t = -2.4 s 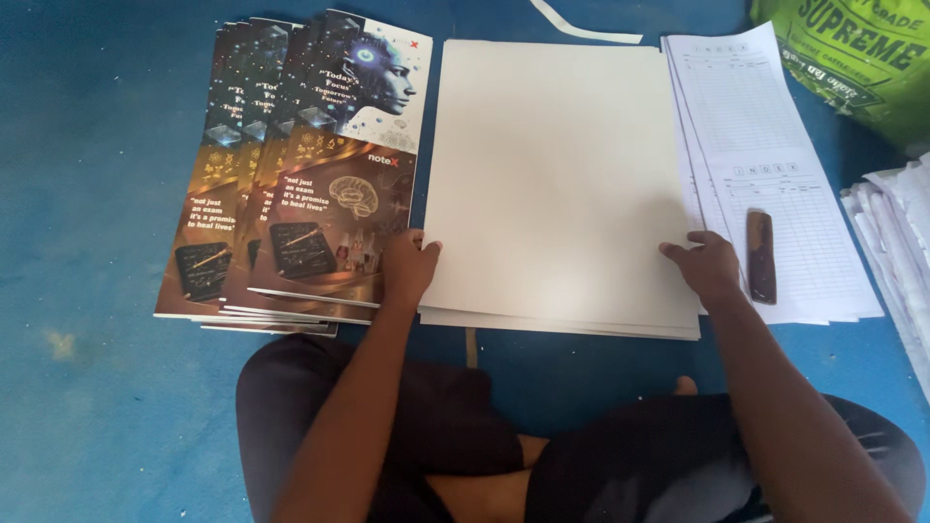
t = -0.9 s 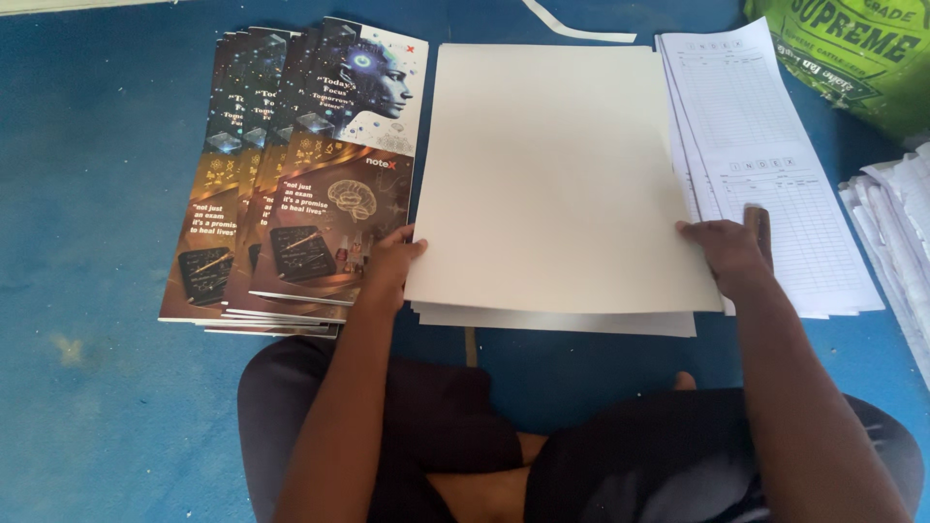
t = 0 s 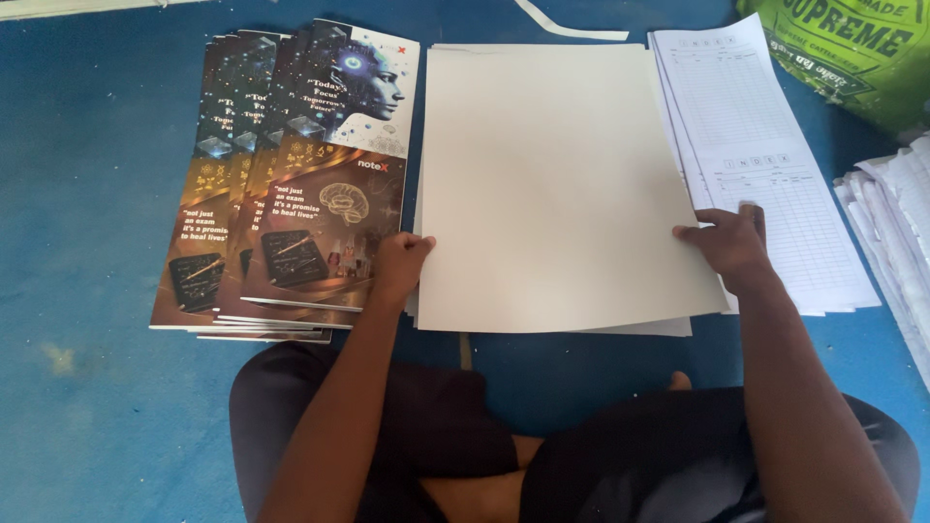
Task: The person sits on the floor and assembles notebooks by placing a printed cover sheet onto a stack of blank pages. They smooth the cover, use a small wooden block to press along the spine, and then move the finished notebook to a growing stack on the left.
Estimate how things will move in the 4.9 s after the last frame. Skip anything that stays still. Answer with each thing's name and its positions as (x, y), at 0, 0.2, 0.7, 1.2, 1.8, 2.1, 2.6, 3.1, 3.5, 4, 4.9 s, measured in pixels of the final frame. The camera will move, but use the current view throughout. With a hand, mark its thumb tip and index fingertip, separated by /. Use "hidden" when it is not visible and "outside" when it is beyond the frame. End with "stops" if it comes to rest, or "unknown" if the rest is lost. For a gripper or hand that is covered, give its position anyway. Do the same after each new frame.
printed notebook cover sheet: (559, 182) (556, 183) (583, 183) (596, 181) (571, 179) (571, 179) (552, 161) (542, 163) (539, 165) (534, 166) (531, 172)
left hand: (432, 240)/(430, 249) (431, 237)/(430, 246) (454, 240)/(450, 230) (479, 242)/(464, 231) (487, 240)/(473, 233) (491, 243)/(480, 233) (497, 208)/(497, 206) (500, 197)/(492, 212) (492, 198)/(488, 211) (492, 212)/(468, 204) (486, 216)/(463, 206)
right hand: (677, 228)/(697, 227) (671, 233)/(696, 233) (708, 222)/(722, 206) (722, 184)/(710, 174) (616, 196)/(612, 178) (563, 214)/(555, 184) (526, 221)/(516, 197) (541, 178)/(548, 150) (548, 166)/(570, 125) (539, 183)/(561, 137) (533, 187)/(555, 145)

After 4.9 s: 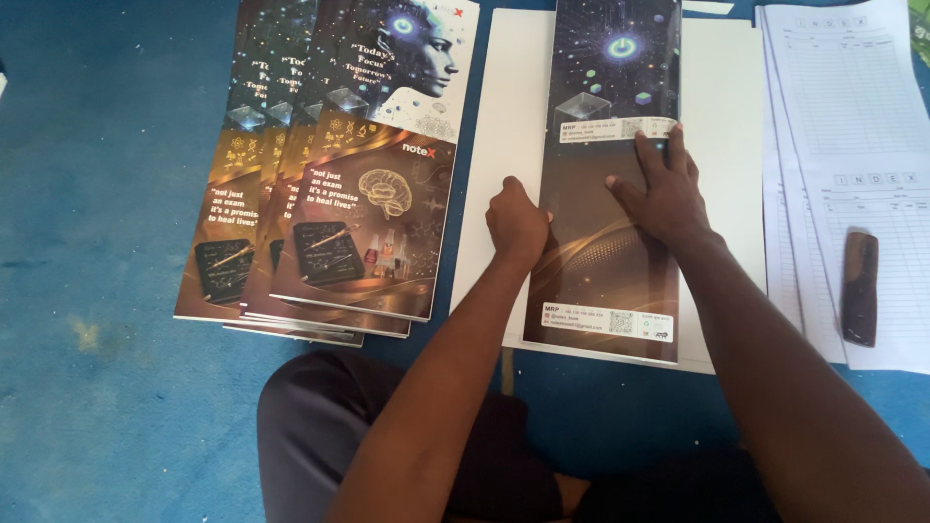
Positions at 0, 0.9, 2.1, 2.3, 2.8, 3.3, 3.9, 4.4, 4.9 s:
small wooden block: (860, 288) (860, 288) (860, 288) (861, 284) (862, 277) (715, 202) (675, 199) (680, 158) (692, 115)
left hand: (548, 214)/(523, 201) (561, 205)/(560, 194) (582, 203)/(592, 179) (580, 205)/(593, 180) (578, 208)/(599, 174) (576, 211)/(600, 172) (582, 203)/(602, 172) (581, 222)/(603, 174) (590, 221)/(607, 177)
right hand: (608, 185)/(639, 135) (606, 190)/(634, 144) (709, 182)/(706, 174) (786, 201)/(786, 182) (850, 293)/(881, 293) (735, 217)/(708, 182) (677, 221)/(676, 186) (682, 183)/(691, 148) (696, 141)/(707, 106)

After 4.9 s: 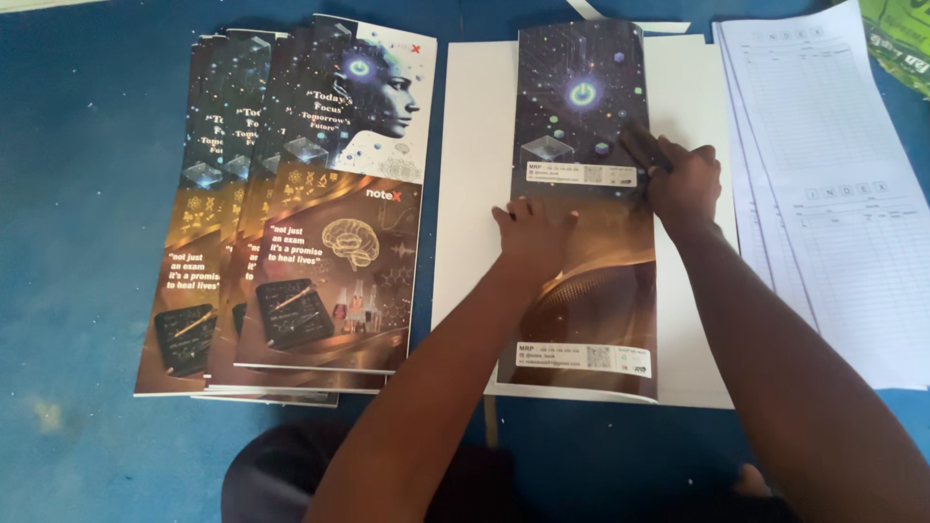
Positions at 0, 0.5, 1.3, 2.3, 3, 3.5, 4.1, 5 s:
printed notebook cover sheet: (580, 199) (581, 200) (579, 201) (577, 188) stops
small wooden block: (648, 151) (651, 103) (644, 54) (642, 150) (639, 210) (638, 249) (639, 338) (734, 283)
left hand: (559, 256)/(572, 212) (557, 270)/(573, 214) (555, 272)/(569, 213) (552, 263)/(567, 202) (558, 255)/(565, 198) (558, 219)/(560, 195) (562, 221)/(557, 195) (552, 252)/(561, 201)
right hand: (655, 172)/(663, 138) (656, 131)/(666, 98) (652, 79)/(659, 49) (654, 168)/(653, 136) (657, 220)/(645, 195) (660, 253)/(642, 231) (658, 340)/(638, 320) (735, 287)/(733, 262)

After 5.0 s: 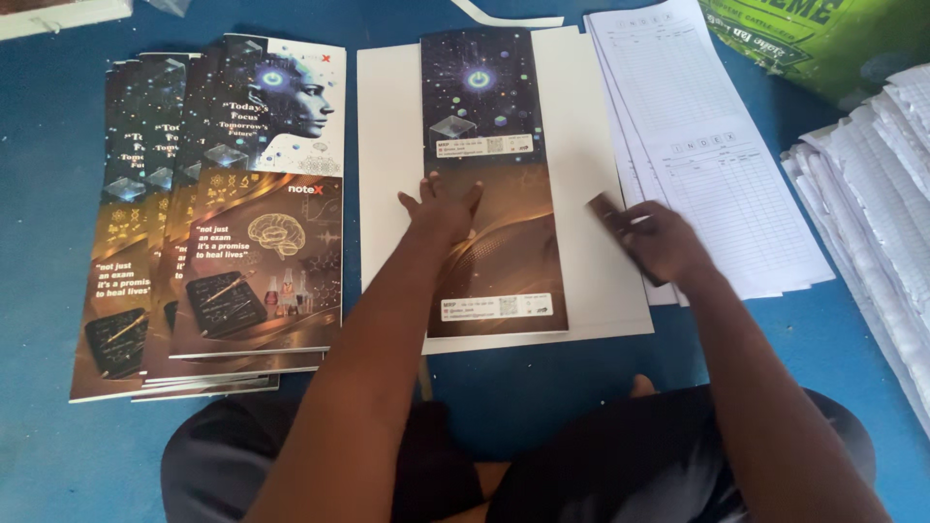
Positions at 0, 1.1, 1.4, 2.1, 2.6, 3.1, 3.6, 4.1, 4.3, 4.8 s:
printed notebook cover sheet: (490, 169) (488, 176) (480, 169) (449, 153) (370, 156) (277, 173) (274, 180) stops
printed notebook cover sheet: (581, 174) (581, 174) (581, 174) (581, 174) (581, 174) (581, 174) (491, 179) (493, 176) (492, 165) (508, 177)
small wooden block: (626, 235) (702, 247) stops
left hand: (475, 231)/(479, 184) (524, 251)/(491, 214) (560, 283)/(509, 213) (469, 230)/(449, 185) (320, 225)/(298, 161) (215, 252)/(227, 222) (219, 273)/(205, 249) (299, 250)/(280, 226) (343, 216)/(338, 217) (389, 223)/(391, 211)
right hand: (631, 240)/(628, 220) (546, 234)/(556, 232) (553, 210)/(538, 227) (561, 240)/(578, 232) (592, 250)/(635, 246) (583, 256)/(645, 238) (590, 249)/(646, 226) (627, 215)/(634, 209) (630, 213)/(633, 206) (644, 205)/(641, 188)

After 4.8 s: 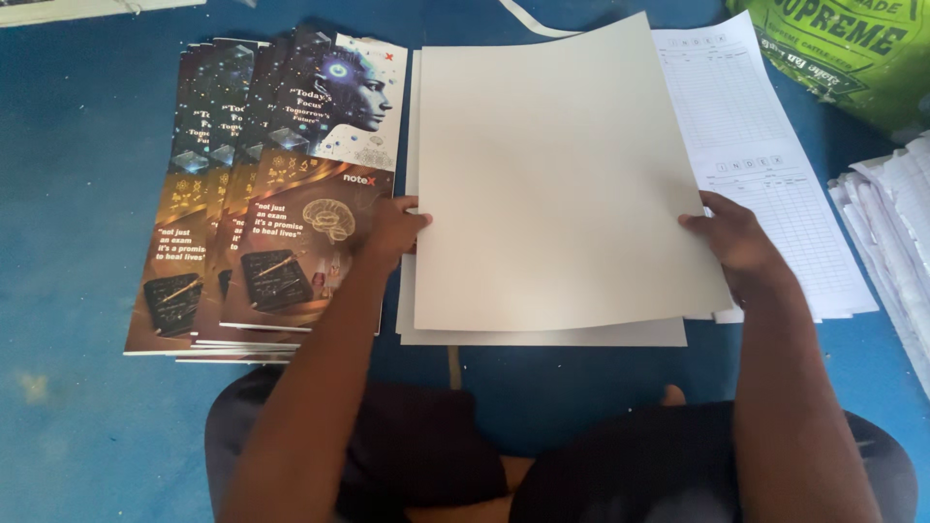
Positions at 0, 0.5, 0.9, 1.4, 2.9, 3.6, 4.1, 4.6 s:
printed notebook cover sheet: (552, 182) (586, 187) (570, 186) (577, 187) (544, 172) (540, 175) stops
left hand: (429, 218)/(431, 208) (465, 225)/(447, 196) (474, 224)/(467, 194) (482, 227)/(479, 223) (499, 188)/(484, 199) (495, 206)/(470, 199) (484, 204)/(471, 200) (474, 204)/(469, 203)
right hand: (685, 218)/(681, 203) (698, 188)/(692, 191) (636, 181)/(653, 170) (556, 213)/(593, 154) (546, 170)/(568, 124) (534, 187)/(567, 137) (528, 193)/(560, 140) (526, 194)/(560, 145)

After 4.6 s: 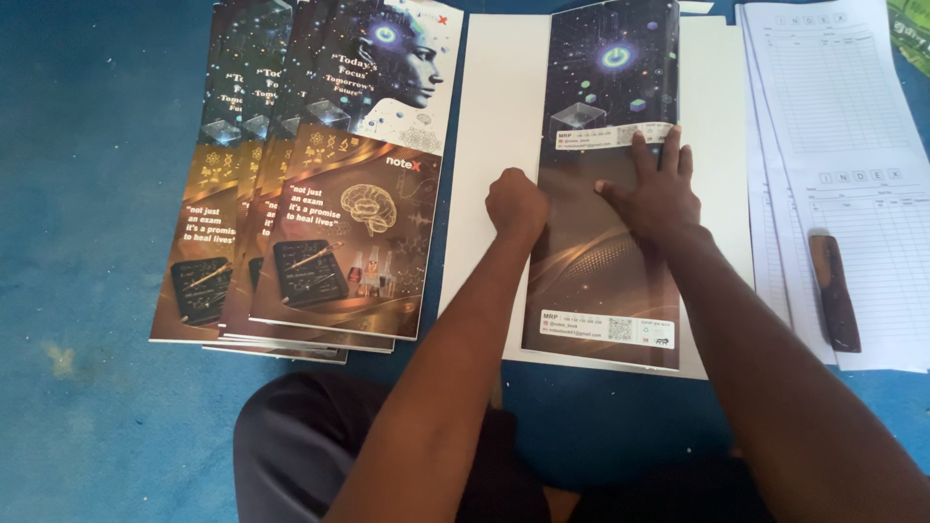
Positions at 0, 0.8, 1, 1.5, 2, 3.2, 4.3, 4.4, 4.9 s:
small wooden block: (834, 292) (834, 292) (834, 292) (834, 292) (834, 292) (827, 245) (678, 196) (681, 186) (690, 143)
left hand: (530, 192)/(525, 191) (580, 195)/(573, 183) (570, 238)/(558, 174) (570, 254)/(550, 159) (566, 246)/(550, 157) (569, 249)/(552, 159) (562, 239)/(551, 162) stops
right hand: (595, 188)/(639, 132) (593, 187)/(632, 138) (597, 190)/(632, 144) (596, 188)/(632, 143) (695, 168)/(711, 147) (804, 251)/(823, 248) (684, 220)/(676, 184) (686, 209)/(681, 175) (695, 170)/(693, 134)

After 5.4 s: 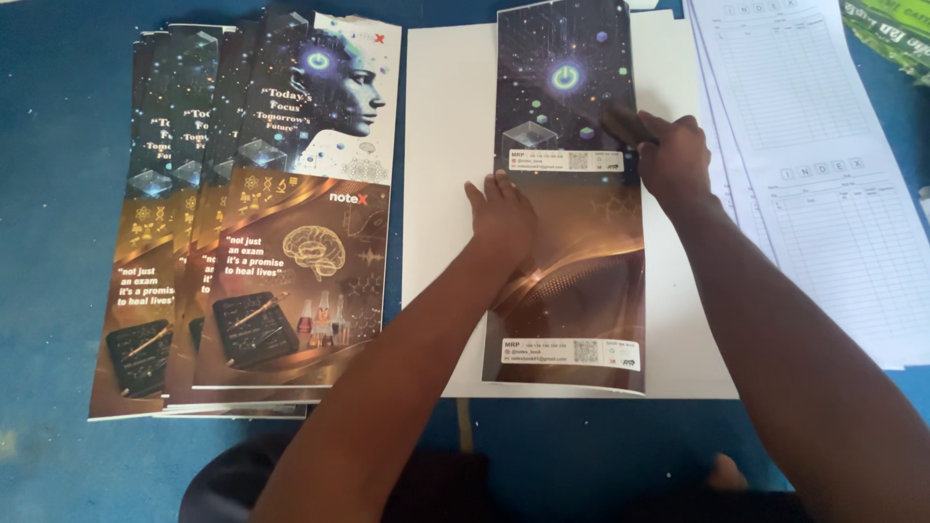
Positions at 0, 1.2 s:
small wooden block: (632, 128) (623, 26)
left hand: (527, 248)/(513, 177) (533, 276)/(515, 185)
right hand: (644, 147)/(643, 112) (647, 59)/(651, 31)

